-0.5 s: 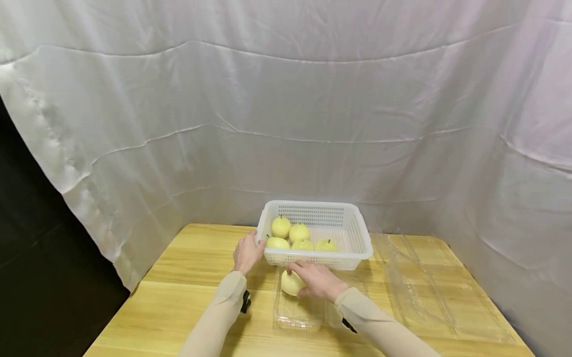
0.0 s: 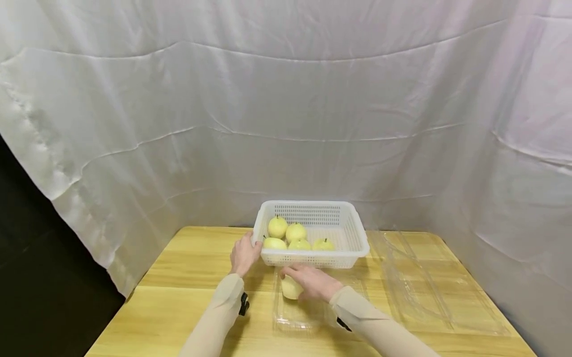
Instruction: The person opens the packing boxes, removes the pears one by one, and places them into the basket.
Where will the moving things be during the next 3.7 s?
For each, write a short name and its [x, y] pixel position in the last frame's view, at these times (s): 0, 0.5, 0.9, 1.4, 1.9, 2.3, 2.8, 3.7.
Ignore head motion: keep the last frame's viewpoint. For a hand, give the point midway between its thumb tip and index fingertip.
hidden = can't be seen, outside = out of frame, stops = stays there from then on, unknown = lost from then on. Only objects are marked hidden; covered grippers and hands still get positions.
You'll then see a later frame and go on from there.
pale yellow pear: [293, 286] [298, 281] [306, 276] [312, 247] [334, 226] [340, 229] [339, 238] [336, 241]
right hand: [291, 288] [296, 283] [304, 279] [311, 248] [333, 226] [341, 228] [338, 237] [338, 235]

